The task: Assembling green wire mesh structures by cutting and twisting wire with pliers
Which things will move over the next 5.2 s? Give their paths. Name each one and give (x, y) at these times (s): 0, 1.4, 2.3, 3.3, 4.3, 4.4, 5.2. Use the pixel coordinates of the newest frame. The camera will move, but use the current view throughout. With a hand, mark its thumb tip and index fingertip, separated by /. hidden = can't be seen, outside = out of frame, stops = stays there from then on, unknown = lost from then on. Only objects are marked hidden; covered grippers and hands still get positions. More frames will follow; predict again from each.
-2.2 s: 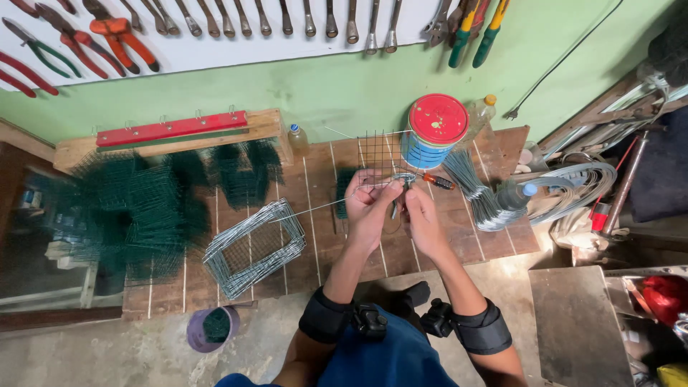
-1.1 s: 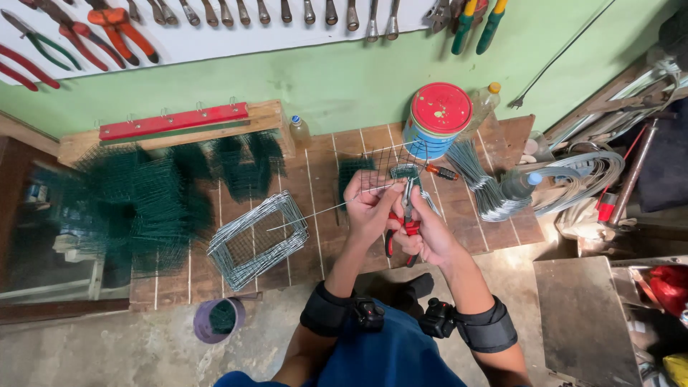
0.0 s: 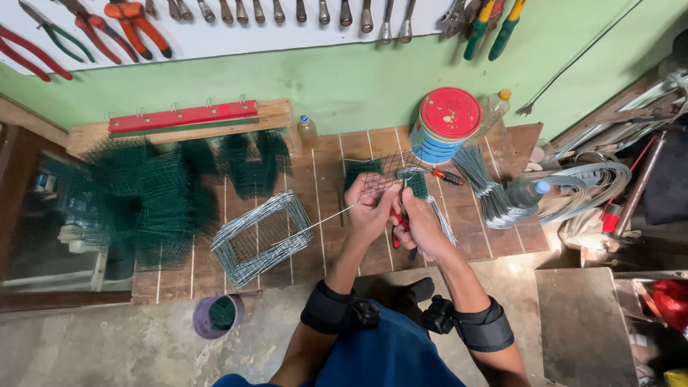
green mesh panel with bent silver wire frame: (387, 174) (370, 162) (376, 162) (385, 151) (375, 162) (370, 163) (380, 165)
red-and-black-handled pliers: (402, 217) (394, 204) (431, 161) (422, 177) (420, 183) (420, 183) (431, 182)
left hand: (395, 186)/(389, 180) (385, 180)/(376, 175) (381, 182)/(371, 172) (380, 177)/(374, 154) (386, 188)/(373, 159) (386, 190)/(373, 159) (394, 191)/(390, 173)
right hand: (411, 188)/(401, 213) (398, 180)/(389, 207) (412, 152)/(407, 154) (409, 192)/(402, 180) (414, 203)/(404, 184) (414, 204)/(405, 184) (406, 192)/(409, 185)

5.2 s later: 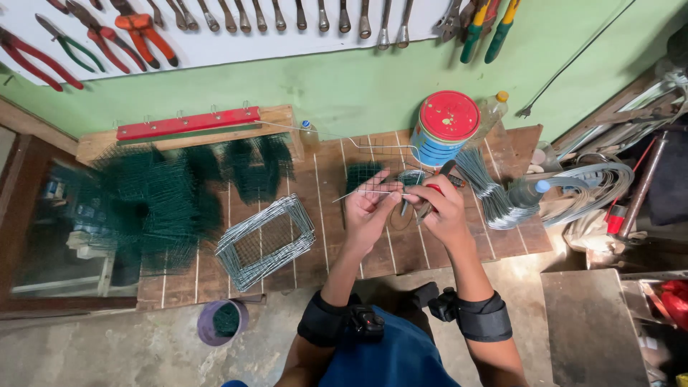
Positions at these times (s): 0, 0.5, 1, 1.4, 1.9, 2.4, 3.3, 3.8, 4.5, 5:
green mesh panel with bent silver wire frame: (382, 169) (388, 169) (390, 172) (393, 173) (369, 165) (368, 163) (368, 159) (374, 165) (374, 165) (360, 165)
red-and-black-handled pliers: (432, 185) (432, 186) (431, 202) (423, 203) (402, 205) (397, 202) (415, 182) (419, 178) (416, 187) (392, 205)
left hand: (396, 194)/(392, 177) (398, 196)/(390, 172) (407, 201)/(410, 192) (401, 197)/(398, 176) (387, 187)/(378, 167) (387, 184)/(379, 166) (380, 186)/(375, 168) (384, 192)/(382, 172) (387, 192)/(383, 174) (377, 188)/(370, 171)
right hand: (408, 195)/(411, 188) (407, 198)/(413, 189) (414, 202)/(429, 195) (415, 196)/(416, 198) (402, 198)/(397, 204) (398, 193)/(391, 210) (395, 194)/(400, 179) (397, 196)/(404, 178) (398, 197)/(406, 188) (387, 196)/(392, 206)

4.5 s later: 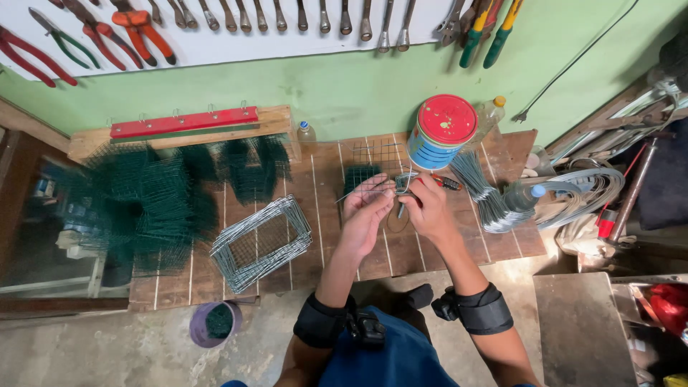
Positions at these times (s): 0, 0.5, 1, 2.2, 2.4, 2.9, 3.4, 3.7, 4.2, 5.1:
green mesh panel with bent silver wire frame: (375, 167) (362, 166) (365, 170) (372, 174) (372, 173) (367, 178) (364, 167) (364, 165) (390, 194) (379, 153)
red-and-black-handled pliers: (417, 188) (393, 206) (402, 205) (414, 203) (413, 203) (399, 212) (392, 208) (408, 200) (433, 168) (424, 183)
left hand: (388, 193)/(384, 176) (378, 189)/(371, 172) (383, 193)/(376, 177) (393, 199)/(389, 186) (392, 199)/(388, 186) (387, 195)/(386, 185) (379, 190)/(374, 178) (376, 188)/(371, 175) (385, 221)/(386, 196) (385, 174)/(379, 151)
right hand: (399, 198)/(407, 190) (388, 198)/(392, 208) (396, 197)/(398, 203) (400, 196)/(407, 197) (400, 196)/(403, 196) (395, 200)/(390, 211) (391, 199)/(389, 215) (404, 194)/(401, 203) (416, 166)/(415, 171) (419, 164)/(418, 171)

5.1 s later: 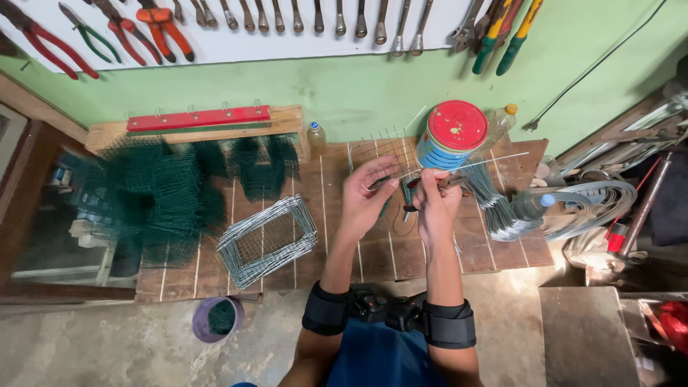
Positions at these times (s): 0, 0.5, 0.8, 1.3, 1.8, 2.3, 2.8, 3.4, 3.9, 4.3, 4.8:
green mesh panel with bent silver wire frame: (389, 159) (387, 163) (391, 161) (398, 157) (384, 156) (374, 154) (371, 158) (376, 156) (376, 156) (378, 158) (378, 161)
red-and-black-handled pliers: (432, 191) (438, 198) (437, 199) (432, 198) (430, 199) (424, 198) (415, 202) (420, 205) (425, 206) (434, 197) (430, 198)
left hand: (394, 180)/(390, 158) (402, 188)/(397, 160) (398, 187)/(390, 158) (405, 190)/(403, 166) (404, 182)/(406, 166) (394, 181)/(389, 163) (389, 182)/(387, 167) (391, 182)/(391, 167) (395, 182)/(394, 167) stops
right hand: (428, 172)/(427, 178) (433, 180)/(433, 186) (434, 180)/(433, 185) (437, 176)/(436, 185) (424, 179)/(423, 184) (412, 182)/(409, 185) (411, 183)/(410, 190) (413, 188)/(403, 187) (417, 189)/(407, 186) (409, 191)/(407, 186) (407, 188)/(409, 184)

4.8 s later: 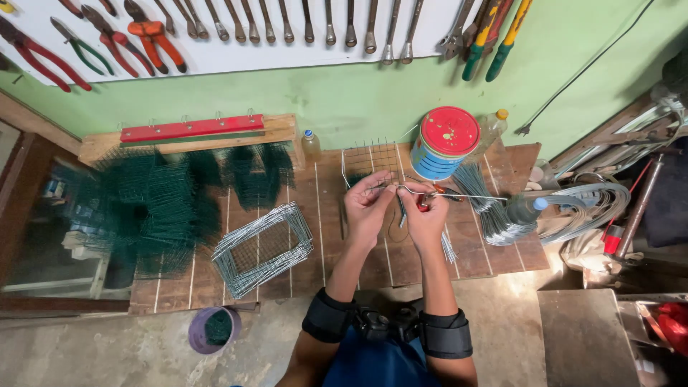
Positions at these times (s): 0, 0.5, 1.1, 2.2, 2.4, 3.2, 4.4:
green mesh panel with bent silver wire frame: (372, 166) (375, 168) (378, 169) (360, 168) (359, 168) (355, 169) (367, 182)
red-and-black-handled pliers: (425, 201) (424, 203) (419, 201) (402, 202) (401, 203) (397, 204) (397, 211)
left hand: (392, 188)/(389, 172) (398, 190)/(395, 177) (392, 191)/(381, 168) (382, 186)/(376, 170) (383, 187)/(375, 170) (381, 187)/(373, 171) (384, 191)/(381, 180)
right hand: (401, 191)/(403, 188) (408, 188)/(407, 188) (406, 187)/(402, 192) (405, 194)/(395, 197) (397, 198)/(392, 197) (395, 196)/(393, 208) (398, 195)/(396, 219)

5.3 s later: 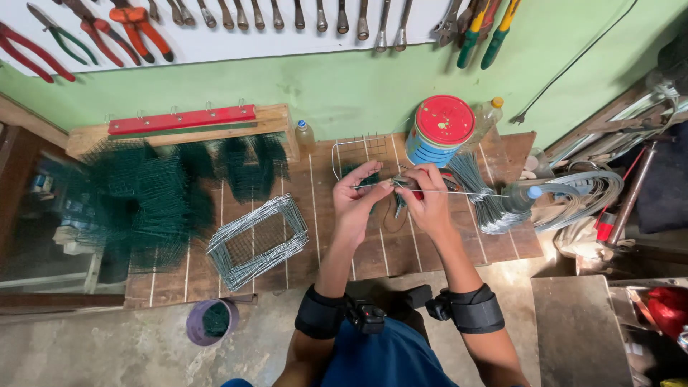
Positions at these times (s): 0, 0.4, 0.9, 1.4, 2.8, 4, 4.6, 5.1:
green mesh panel with bent silver wire frame: (362, 161) (367, 163) (372, 170) (379, 174) (366, 171) stops
red-and-black-handled pliers: (416, 184) (422, 183) (426, 176) (429, 176) (398, 205) (404, 209) (410, 200) (406, 199)
left hand: (385, 185)/(376, 161) (389, 189)/(380, 162) (392, 195)/(386, 168) (391, 197)/(389, 171) (386, 188)/(380, 170) (392, 193)/(389, 176) stops
right hand: (398, 189)/(406, 175) (400, 192)/(410, 174) (404, 196)/(416, 176) (404, 199)/(419, 179) (398, 193)/(395, 199) (404, 198)/(399, 199) (406, 193)/(402, 186) (403, 192)/(396, 191)

